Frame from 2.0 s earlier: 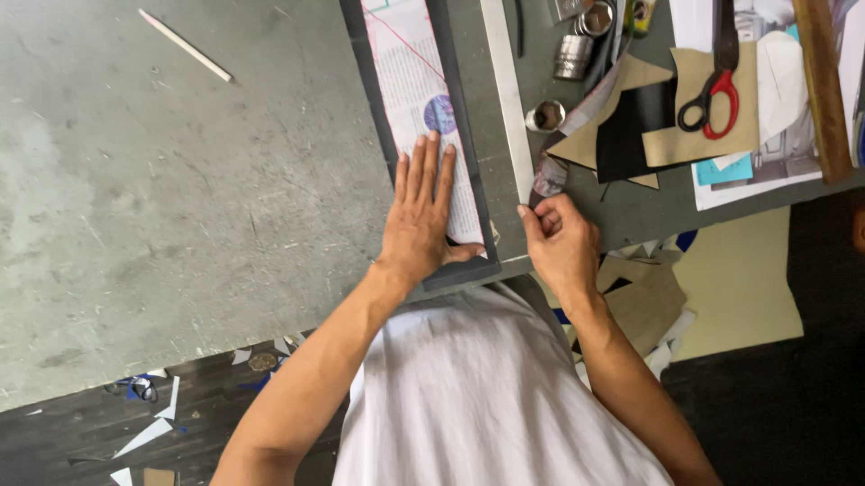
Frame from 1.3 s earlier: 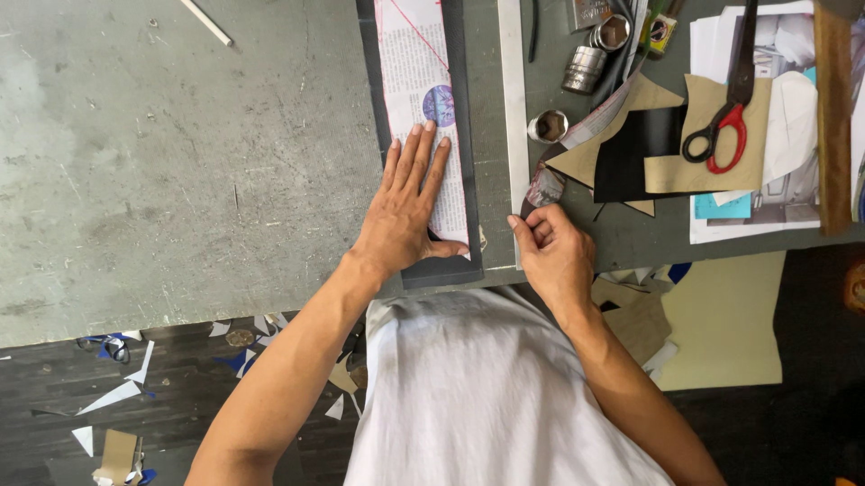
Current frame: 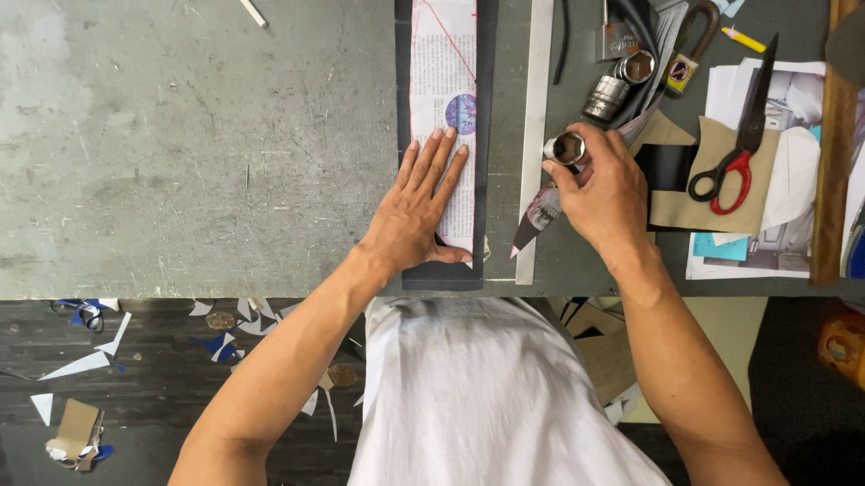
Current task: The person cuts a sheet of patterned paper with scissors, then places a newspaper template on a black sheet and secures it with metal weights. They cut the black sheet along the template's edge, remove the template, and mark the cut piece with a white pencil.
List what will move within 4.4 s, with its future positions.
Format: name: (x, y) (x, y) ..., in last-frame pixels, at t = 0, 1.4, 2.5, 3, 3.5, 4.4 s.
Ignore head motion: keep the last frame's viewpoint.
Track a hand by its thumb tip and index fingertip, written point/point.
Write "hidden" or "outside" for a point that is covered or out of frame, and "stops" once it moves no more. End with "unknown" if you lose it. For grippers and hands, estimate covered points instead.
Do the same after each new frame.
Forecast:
shiny chrome socket weight: (566, 149) (528, 168) (478, 201) (451, 208) stops
left hand: (462, 276)/(460, 146) (459, 273)/(460, 144) (464, 272)/(458, 144) (428, 226)/(454, 140) outside outside
right hand: (547, 168)/(570, 131) (511, 186)/(530, 147) (467, 220)/(476, 180) (485, 212)/(487, 161) (539, 127)/(576, 82) (564, 94)/(617, 88)

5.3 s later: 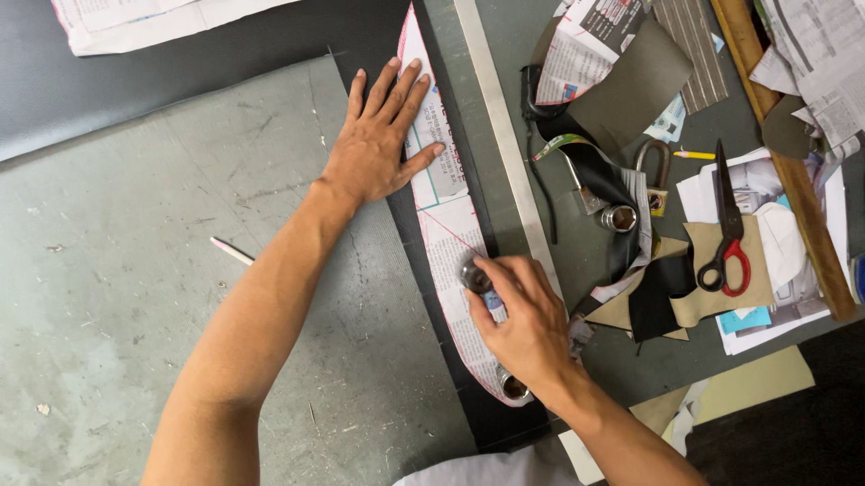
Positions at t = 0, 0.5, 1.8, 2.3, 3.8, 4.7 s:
large steel socket weight with square hole: (477, 275) (473, 255) stops
chrome socket weight: (619, 219) (619, 219) (614, 224) (547, 275) (492, 272) (433, 66)
left hand: (444, 151)/(424, 78) (438, 138)/(419, 67) (424, 132)/(419, 47) (431, 156)/(421, 46) (434, 162)/(418, 41) (413, 129)/(418, 39)
right hand: (471, 293)/(481, 257) (569, 238)/(588, 209) (607, 238)/(607, 203) (530, 267)/(525, 239) (463, 273)/(465, 234) (419, 90)/(426, 30)

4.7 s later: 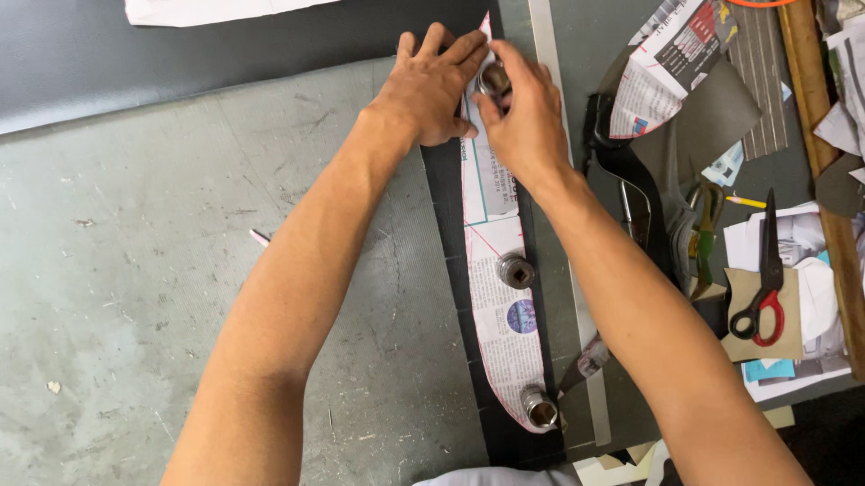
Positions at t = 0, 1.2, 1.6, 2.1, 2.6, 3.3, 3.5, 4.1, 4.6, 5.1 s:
shiny chrome socket weight: (539, 408) (548, 436) (549, 448) (550, 452) (550, 452) (550, 452) (549, 455) (551, 445) stops
narrow newspaper strip with red scribbles: (680, 270) (680, 270) (680, 270) (680, 270) (654, 308) (657, 294) stops
left hand: (464, 141)/(483, 49) (540, 446)/(531, 411) (546, 461)/(529, 421) (550, 462)/(547, 429) (551, 461)/(543, 432) (556, 456)/(533, 419) (547, 461)/(533, 427) (555, 470)/(533, 435) (544, 466)/(541, 445) (525, 476)/(515, 458)
right hand: (480, 104)/(498, 44) (558, 456)/(539, 421) (561, 470)/(544, 431) (593, 446)/(588, 417) (605, 424)/(607, 399) (596, 464)/(597, 435) (552, 482)/(545, 452) (559, 482)/(548, 445) (632, 441)/(632, 413) (609, 405)/(610, 386)

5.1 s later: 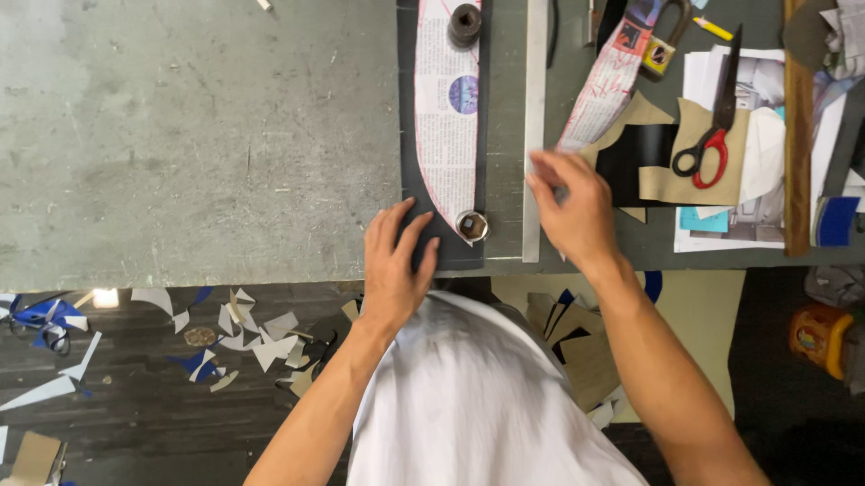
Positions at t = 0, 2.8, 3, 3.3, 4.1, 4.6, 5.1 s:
scissors with red and black handles: (718, 128) (718, 128) (718, 128) (711, 125) (756, 144) (543, 339) (556, 318)
black leather sheet: (407, 94) (407, 94) (407, 94) (407, 94) (407, 94) (407, 94) (412, 155)
left hand: (433, 242)/(426, 213) (375, 216)/(375, 202) (370, 198)/(369, 179) (367, 195)/(367, 171) (376, 198)/(373, 170) (429, 246)/(429, 220) (442, 255)/(439, 232)

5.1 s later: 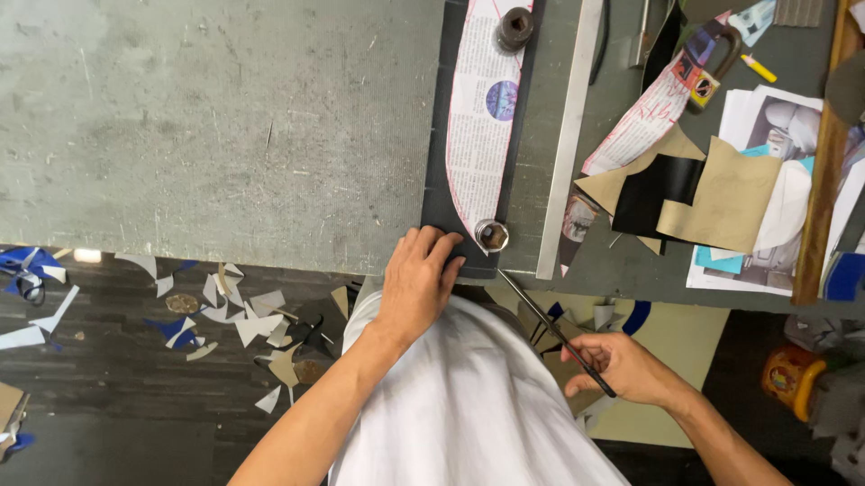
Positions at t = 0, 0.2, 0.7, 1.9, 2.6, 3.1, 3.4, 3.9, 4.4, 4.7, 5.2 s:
scissors with red and black handles: (558, 335) (556, 331) (550, 328) (538, 324) (522, 319) (513, 312) (504, 305) (499, 299) (499, 298) (499, 304) (490, 298)
left hand: (459, 259)/(459, 236) (457, 272)/(449, 250) (456, 278)/(448, 252) (458, 277)/(448, 254) (458, 278)/(447, 269) (458, 276)/(446, 270) (457, 277)/(446, 270) (455, 271)/(446, 260) (434, 250)/(414, 197) (434, 260)/(411, 205) (434, 260)/(416, 215)
right hand: (565, 394)/(568, 369) (565, 390)/(566, 359) (559, 385)/(560, 355) (539, 380)/(547, 357) (520, 376)/(528, 352) (508, 365)/(518, 343) (496, 358)/(507, 338) (493, 355)/(507, 337) (492, 355)/(505, 337) (491, 356)/(503, 337) (479, 350)/(494, 335)

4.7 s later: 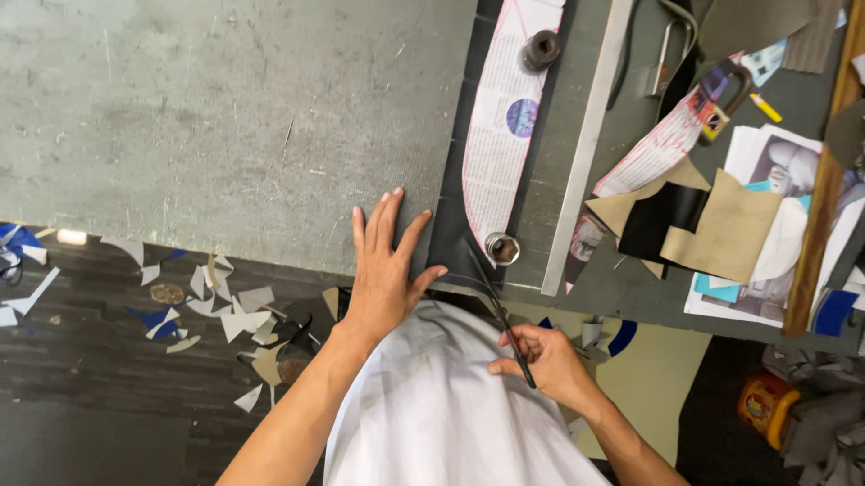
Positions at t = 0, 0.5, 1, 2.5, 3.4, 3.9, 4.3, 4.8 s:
scissors with red and black handles: (501, 317) (494, 311) (487, 302) (450, 272) (433, 243) (431, 226) (431, 212) (433, 194)
black leather sheet: (454, 162) (454, 162) (454, 162) (450, 141) (452, 119) (455, 105) (456, 94) (458, 86)
left hand: (443, 270)/(425, 213) (443, 270)/(429, 223) (442, 272)/(431, 241) (417, 270)/(418, 247) (385, 258)/(397, 249) (382, 257)/(404, 243) (378, 256)/(404, 240) (369, 256)/(390, 251)
right hand: (491, 369)/(503, 350) (479, 363)/(494, 348) (467, 350)/(483, 337) (417, 314)/(432, 300) (392, 283)/(412, 280) (389, 258)/(409, 259) (389, 241)/(408, 246) (390, 220)/(409, 226)

